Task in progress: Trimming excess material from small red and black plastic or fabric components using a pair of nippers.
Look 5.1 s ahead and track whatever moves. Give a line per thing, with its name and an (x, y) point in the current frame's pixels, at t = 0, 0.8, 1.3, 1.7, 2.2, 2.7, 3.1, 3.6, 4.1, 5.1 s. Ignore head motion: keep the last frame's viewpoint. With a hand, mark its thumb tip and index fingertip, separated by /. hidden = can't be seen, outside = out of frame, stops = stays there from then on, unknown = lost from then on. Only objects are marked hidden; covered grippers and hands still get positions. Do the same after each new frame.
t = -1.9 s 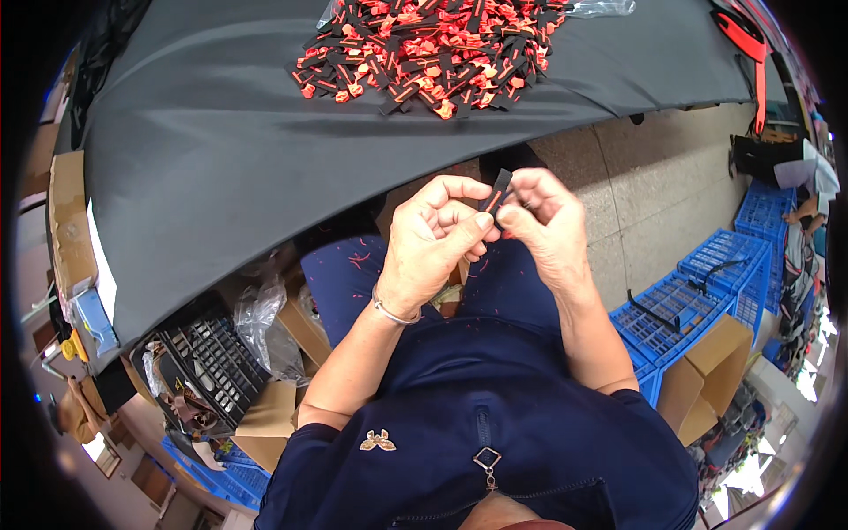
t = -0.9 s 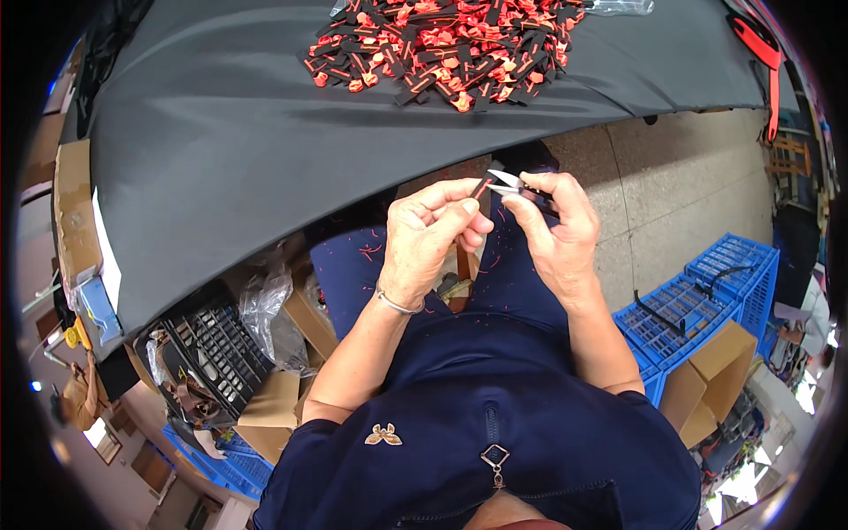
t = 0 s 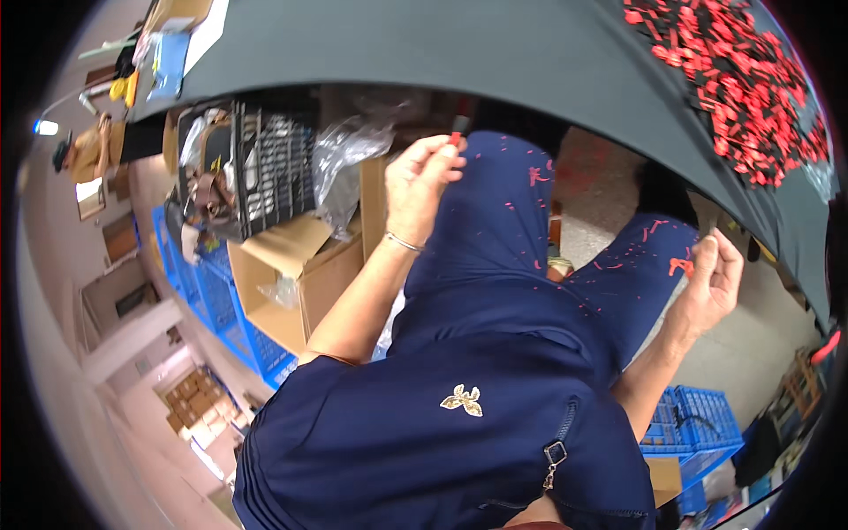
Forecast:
small metal thread nippers: (712, 232) (694, 220) (706, 244) (710, 242) (725, 230) (706, 249) (708, 252) (699, 239) (697, 251) (686, 248)
black and red zipper pull: hidden hidden hidden hidden (708, 171) (690, 220) (680, 224) (669, 229) (681, 220) (680, 228)
left hand: (448, 149)/(454, 141) (488, 90)/(504, 66) (674, 60)/(692, 53) (692, 48)/(698, 42) (706, 174)/(704, 172) (685, 225)/(687, 217) (672, 236)/(687, 226) (660, 237)/(661, 229) (672, 230)/(675, 221) (662, 242)/(666, 220)
right hand: (709, 240)/(714, 231) (687, 231)/(697, 227) (699, 248)/(709, 246) (702, 242)/(713, 240) (711, 226)/(734, 226) (697, 248)/(715, 255) (698, 241)/(705, 239) (688, 233)/(697, 223) (686, 251)/(709, 256) (676, 236)/(671, 237)

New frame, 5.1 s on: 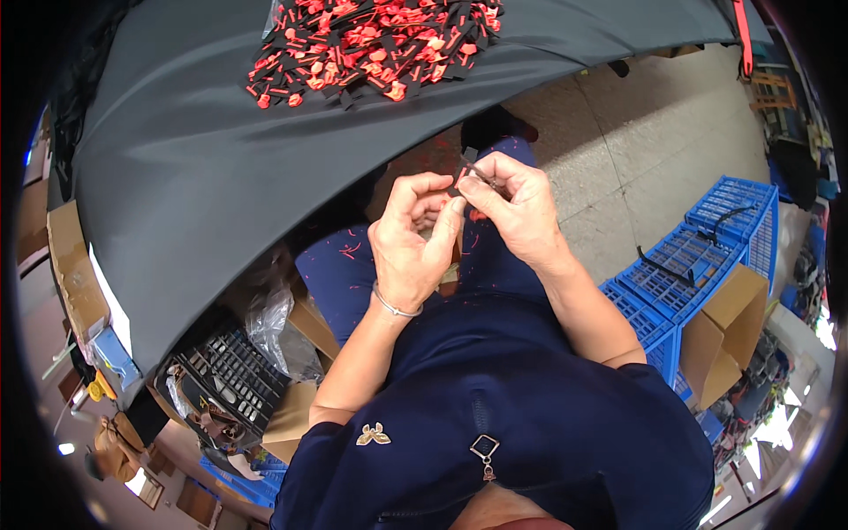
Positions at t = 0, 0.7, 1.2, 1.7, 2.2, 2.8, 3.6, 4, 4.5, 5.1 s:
small metal thread nippers: (486, 179) (483, 181) (467, 182) (490, 155) (485, 166) (508, 164) (500, 144) (447, 141) (473, 154) (480, 149)
black and red zipper pull: (462, 174) (433, 174) (431, 195) (288, 328) hidden hidden hidden hidden hidden hidden
black and red zipper pull: hidden hidden hidden hidden hidden hidden (271, 83) (377, 110) (427, 138) (448, 147)
left hand: (459, 202)/(444, 183) (420, 187)/(434, 171) (418, 206)/(431, 191) (293, 337)/(291, 330) (242, 320)/(227, 308) (271, 94)/(270, 76) (263, 90)/(260, 88) (352, 132)/(369, 126) (408, 161)/(417, 149) (430, 173)/(432, 154)
right hand: (465, 183)/(466, 187) (465, 190)/(484, 169) (466, 182)/(475, 177) (493, 165)/(496, 154) (488, 174)/(489, 162) (506, 170)/(510, 161) (499, 155)/(503, 145) (436, 154)/(452, 129) (461, 162)/(478, 148) (455, 151)/(464, 147)

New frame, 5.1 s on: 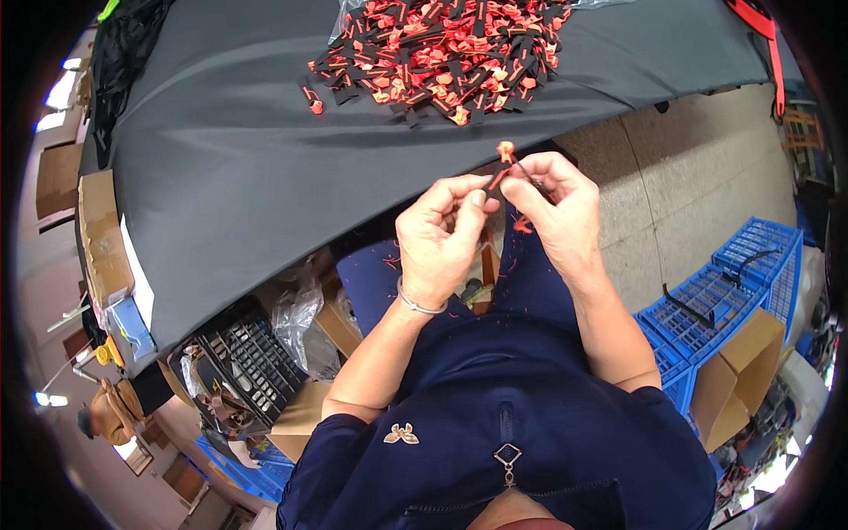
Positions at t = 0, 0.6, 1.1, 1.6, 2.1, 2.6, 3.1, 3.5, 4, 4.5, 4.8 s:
small metal thread nippers: (530, 179) (511, 224) (542, 197) (543, 177) (536, 193) (539, 210) (525, 207) (541, 187) (542, 188) (563, 190) (559, 183)
black and red zipper pull: (501, 174) (504, 176) (496, 175) (508, 183) (513, 210) (510, 195) (504, 208) (328, 293) hidden hidden hidden
left hand: (481, 196)/(485, 178) (488, 189)/(490, 186) (485, 190)/(490, 193) (496, 202)/(497, 198) (499, 215)/(506, 211) (496, 215)/(502, 209) (490, 225)/(493, 219) (329, 311)/(328, 305) (319, 336)/(308, 328) (343, 319)/(342, 308) (367, 376)/(368, 371)
right hand: (507, 179)/(515, 176) (508, 212)/(510, 205) (528, 208)/(548, 186) (535, 191)/(549, 180) (516, 197)/(515, 183) (529, 215)/(543, 206) (528, 211)/(537, 205) (542, 196)/(543, 186) (544, 196)/(542, 186) (563, 200)/(565, 190) (556, 198)/(560, 187)

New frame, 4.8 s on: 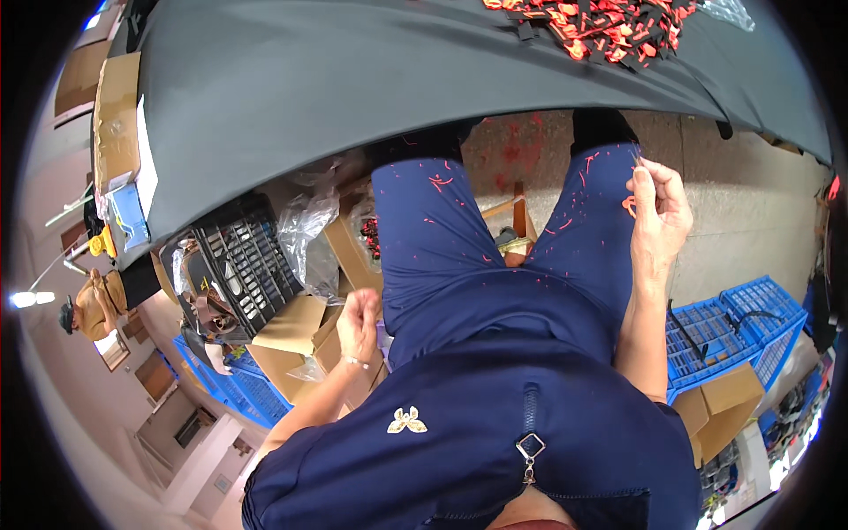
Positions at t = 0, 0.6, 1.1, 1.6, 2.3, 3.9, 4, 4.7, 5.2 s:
small metal thread nippers: (640, 160) (661, 189) (670, 200) (654, 209) (650, 223) (653, 210) (650, 204) (613, 192) (618, 182)
left hand: (371, 301)/(373, 296) (373, 404)/(380, 401) unknown
right hand: (634, 173)/(639, 164) (658, 196)/(660, 189) (667, 211)/(670, 204) (650, 218)/(654, 210) (645, 233)/(650, 224) (649, 218)/(654, 210) (647, 215)/(652, 207) (608, 197)/(621, 182) (619, 189)/(627, 173)

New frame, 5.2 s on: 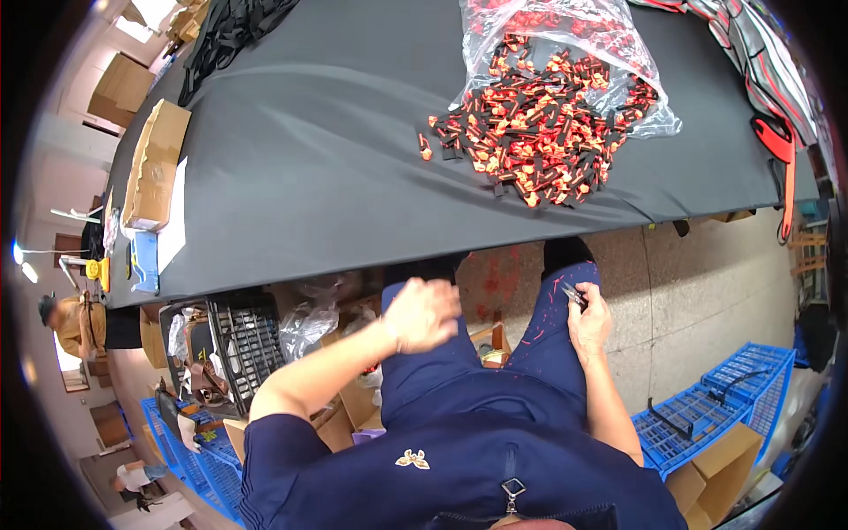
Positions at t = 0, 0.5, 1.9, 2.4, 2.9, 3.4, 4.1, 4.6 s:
small metal thread nippers: (575, 295) (573, 298) (562, 291) (615, 318) (598, 325) (596, 330) (595, 312) (588, 326)
black and red zipper pull: (424, 144) (424, 144) (541, 306) (579, 293) (584, 305) (579, 311) (568, 317) (577, 304)
left hand: (455, 325)/(459, 308) (401, 134)/(414, 119) (529, 316)/(532, 310) (561, 311)/(565, 301) (567, 319)/(571, 310) (559, 320)/(564, 314) stops
right hand: (577, 301)/(582, 287) (574, 304)/(579, 294) (551, 283)/(556, 294) (602, 319)/(616, 307) (590, 331)/(608, 324) (590, 331)/(603, 328) (578, 314)/(593, 296) (583, 328)/(596, 324)

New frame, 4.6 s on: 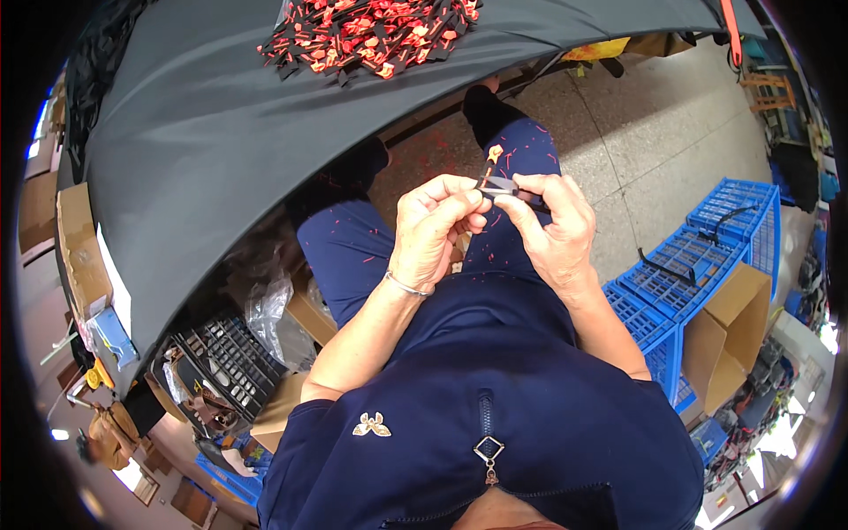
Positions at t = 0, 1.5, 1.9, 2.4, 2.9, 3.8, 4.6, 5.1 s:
small metal thread nippers: (514, 192) (498, 150) (514, 152) (505, 146) (497, 137) (460, 157) (481, 145) (508, 137)
black and red zipper pull: hidden hidden hidden (298, 73) (281, 99) (443, 142) (449, 140) (460, 154)
left hand: (471, 195)/(478, 190) (250, 231)/(241, 214) (325, 73)/(331, 55) (298, 91)/(294, 71) (279, 106)/(273, 103) (423, 166)/(420, 158) (447, 166)/(448, 146) (449, 171)/(454, 157)
right hand: (508, 196)/(523, 187) (502, 162)/(506, 154) (511, 160)/(517, 152) (498, 152)/(503, 145) (497, 146)/(500, 139) (465, 163)/(462, 145) (477, 158)/(497, 135) (488, 147)/(506, 130)

